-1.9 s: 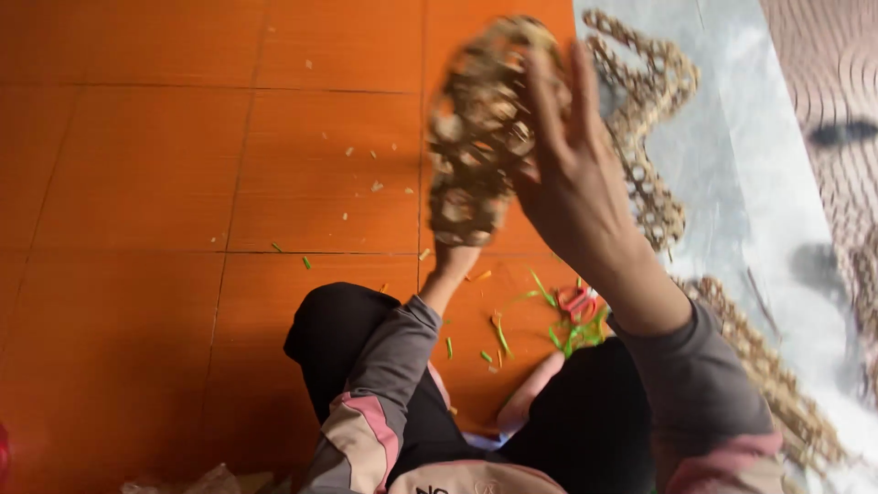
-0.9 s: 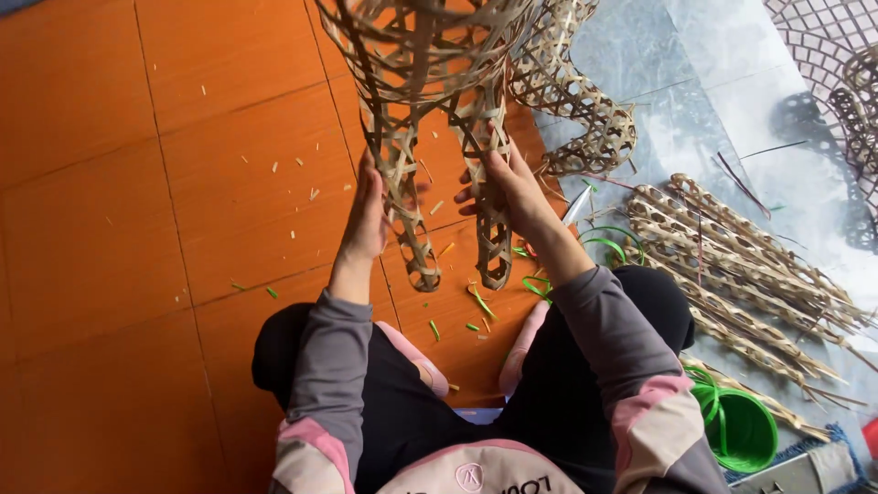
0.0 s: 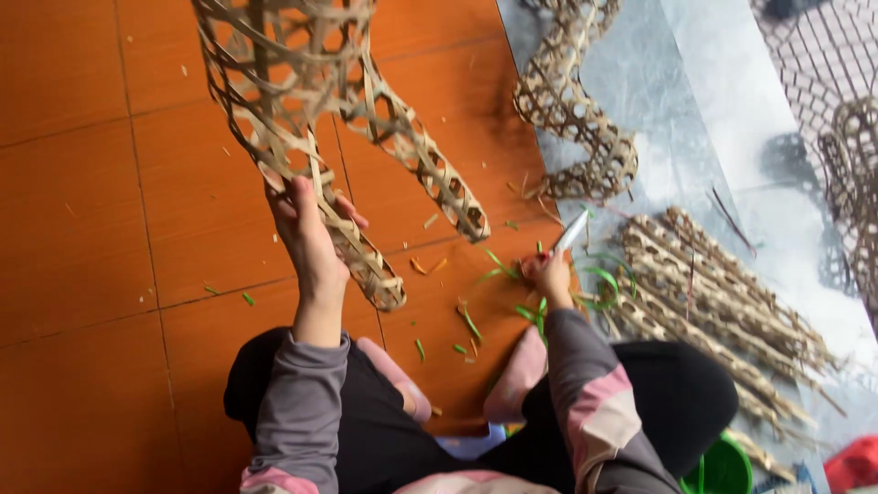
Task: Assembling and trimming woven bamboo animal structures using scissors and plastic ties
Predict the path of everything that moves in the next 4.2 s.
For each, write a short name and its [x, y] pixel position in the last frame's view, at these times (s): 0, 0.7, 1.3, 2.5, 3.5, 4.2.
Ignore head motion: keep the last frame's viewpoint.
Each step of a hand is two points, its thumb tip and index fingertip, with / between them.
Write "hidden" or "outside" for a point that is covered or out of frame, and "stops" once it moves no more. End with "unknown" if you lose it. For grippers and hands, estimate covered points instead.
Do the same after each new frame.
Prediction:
woven bamboo animal body: [295, 75] [259, 90] [301, 93] [438, 112] [262, 97] [344, 58]
red-handled scissors: [556, 250] [488, 304] [487, 274] [440, 311] [480, 271] [549, 227]
left hand: [297, 177]/[272, 164] [266, 169]/[256, 167] [273, 167]/[276, 153] [406, 203]/[434, 227] [297, 179]/[282, 181] [334, 185]/[359, 173]
right hand: [534, 259]/[552, 253] [492, 311]/[487, 307] [483, 286]/[481, 294] [442, 306]/[438, 297] [474, 292]/[478, 273] [467, 271]/[456, 269]

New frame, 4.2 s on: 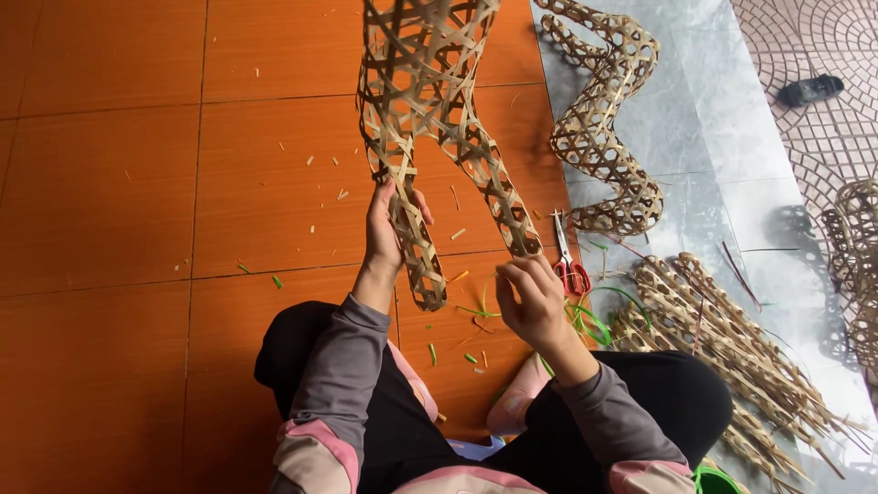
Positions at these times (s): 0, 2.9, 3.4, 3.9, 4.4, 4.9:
woven bamboo animal body: [425, 75] [329, 166] [325, 222] stops
long woven bamboo tube: hidden [804, 284] [547, 237] [459, 217] [377, 185] [441, 217]
dark red plastic tie: hidden hidden hidden [489, 248] [520, 268] [770, 239]
left hand: [393, 182]/[413, 177] [293, 206]/[304, 207] [376, 204]/[369, 178] [480, 224]/[471, 197] [397, 194]/[393, 194] [458, 232]/[462, 181]
right hand: [507, 270]/[498, 266] [817, 346]/[823, 333] [502, 276]/[508, 253] [482, 272]/[501, 212] [694, 267]/[691, 273] [647, 241]/[648, 212]

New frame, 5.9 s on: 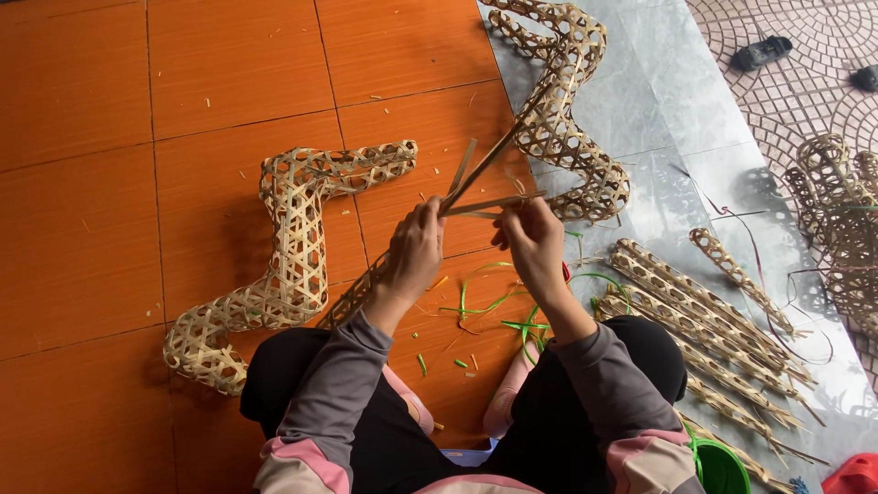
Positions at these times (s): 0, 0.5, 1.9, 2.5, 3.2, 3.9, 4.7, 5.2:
long woven bamboo tube: [409, 247] [407, 279] [409, 268] [394, 301] [318, 304] [343, 302] [314, 283] [353, 279]
left hand: [447, 218]/[448, 200] [466, 257]/[456, 248] [457, 266]/[466, 230] [475, 276]/[470, 282] [446, 265]/[456, 260] [433, 264]/[435, 268] [384, 226]/[388, 218] [429, 229]/[440, 227]
right hand: [504, 211]/[500, 213] [473, 261]/[474, 270] [475, 283]/[476, 283] [473, 251]/[474, 248] [487, 229]/[488, 235] [449, 255]/[454, 259] [479, 286]/[476, 281] [467, 217]/[466, 219]

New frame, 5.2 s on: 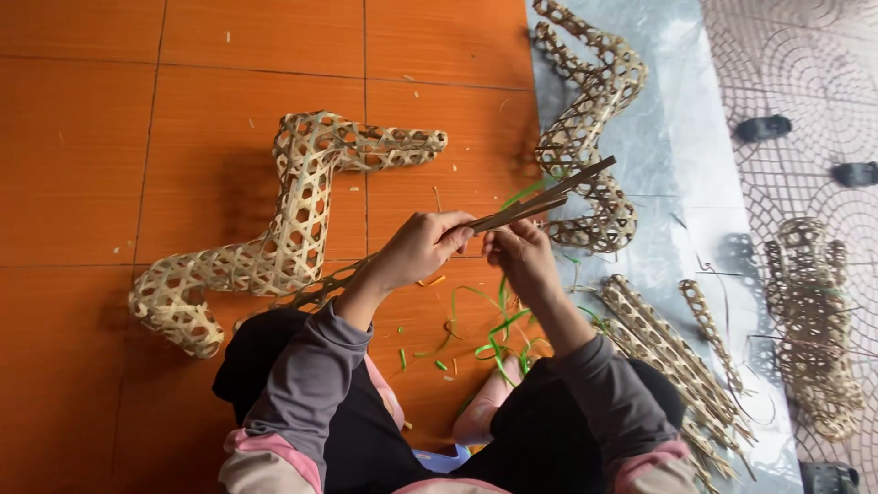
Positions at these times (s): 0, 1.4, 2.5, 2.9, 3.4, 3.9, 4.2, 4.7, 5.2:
long woven bamboo tube: [377, 268] [454, 261] [340, 247] [366, 280] [373, 372] [409, 373] [409, 374] [402, 375] [399, 373]
green plastic tie: [508, 281] [466, 271] [476, 269] [440, 232] [444, 294] [429, 278] [447, 292] [450, 280] [441, 292]
left hand: [467, 233]/[477, 233] [466, 267]/[466, 260] [456, 273]/[461, 271] [465, 233]/[469, 227] [443, 268]/[446, 275] [447, 278]/[441, 296] [456, 302]/[452, 294] [457, 294]/[447, 291] [443, 294]/[429, 290]
right hand: [495, 226]/[494, 228] [493, 249]/[500, 254] [536, 267]/[530, 265] [459, 266]/[451, 238] [449, 293]/[445, 295] [451, 285]/[451, 291] [445, 286]/[461, 294] [446, 288]/[440, 282] [441, 301]/[443, 300]

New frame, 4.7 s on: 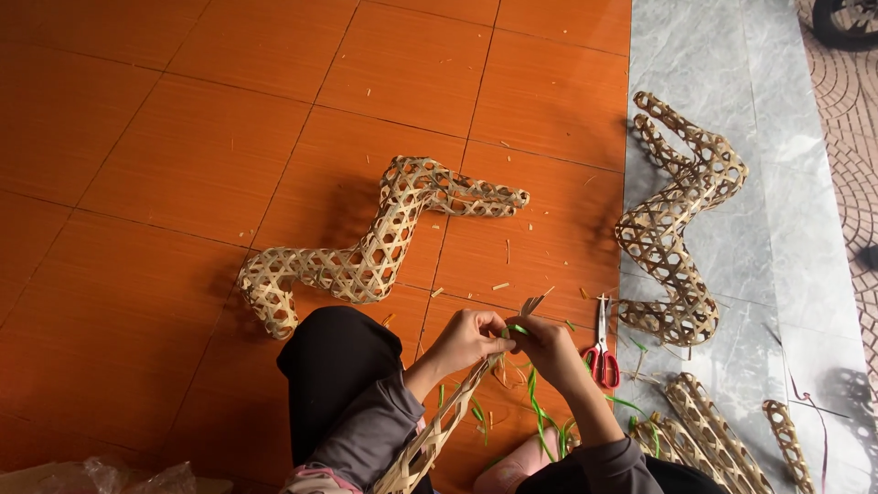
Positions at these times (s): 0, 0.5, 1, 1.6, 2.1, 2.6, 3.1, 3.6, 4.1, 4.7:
long woven bamboo tube: [450, 409] [448, 405] [450, 408] [448, 406] [424, 412] [427, 402] [435, 404] [435, 398] [438, 400] [439, 383]
green plastic tie: [516, 329] [504, 338] [511, 330] [509, 322] [506, 321] [512, 320] [527, 308] [525, 318] [506, 319] [498, 308]
left hand: [520, 344]/[510, 339] [506, 341]/[493, 335] [501, 327]/[502, 328] [502, 319]/[494, 334] [497, 324]/[489, 335] [503, 327]/[504, 319] [506, 326]/[507, 329] [499, 311]/[505, 286] [488, 315]/[495, 300] [485, 296]/[483, 311]
right hand: [510, 336]/[505, 329] [504, 346]/[506, 345] [511, 337]/[505, 331] [516, 329]/[518, 342] [499, 346]/[497, 334] [504, 329]/[513, 342] [519, 322]/[505, 304] [508, 321]/[507, 321] [502, 317]/[502, 321] [511, 315]/[515, 303]

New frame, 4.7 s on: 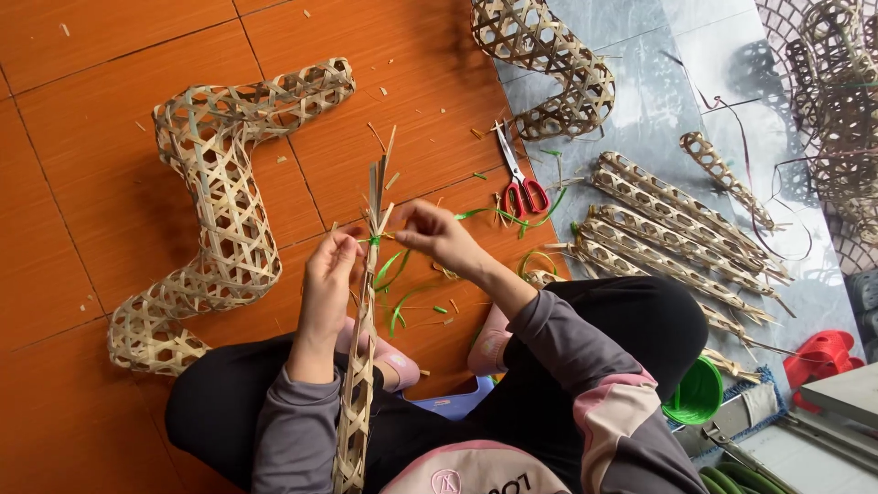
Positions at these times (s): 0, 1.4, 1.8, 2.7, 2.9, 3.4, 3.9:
red-handled scissors: [519, 180] [480, 305] [469, 291] [471, 276] [480, 277] [478, 248] [461, 261]
long woven bamboo tube: [361, 357] [260, 277] [329, 285] [402, 307] [411, 289] [419, 283] [358, 261]
green plastic tie: [376, 240] [399, 168] [439, 181] [449, 241] [446, 224] [444, 231] [332, 218]
left hand: [351, 241]/[361, 256] [377, 164]/[382, 140] [432, 191]/[430, 172] [448, 246]/[401, 160] [443, 234]/[408, 165] [442, 228]/[430, 183] [328, 224]/[313, 170]
right hand: [396, 235]/[393, 219] [473, 337]/[460, 323] [500, 309]/[441, 304] [521, 256]/[450, 295] [529, 259]/[471, 304] [507, 237]/[457, 266] [461, 275]/[470, 271]

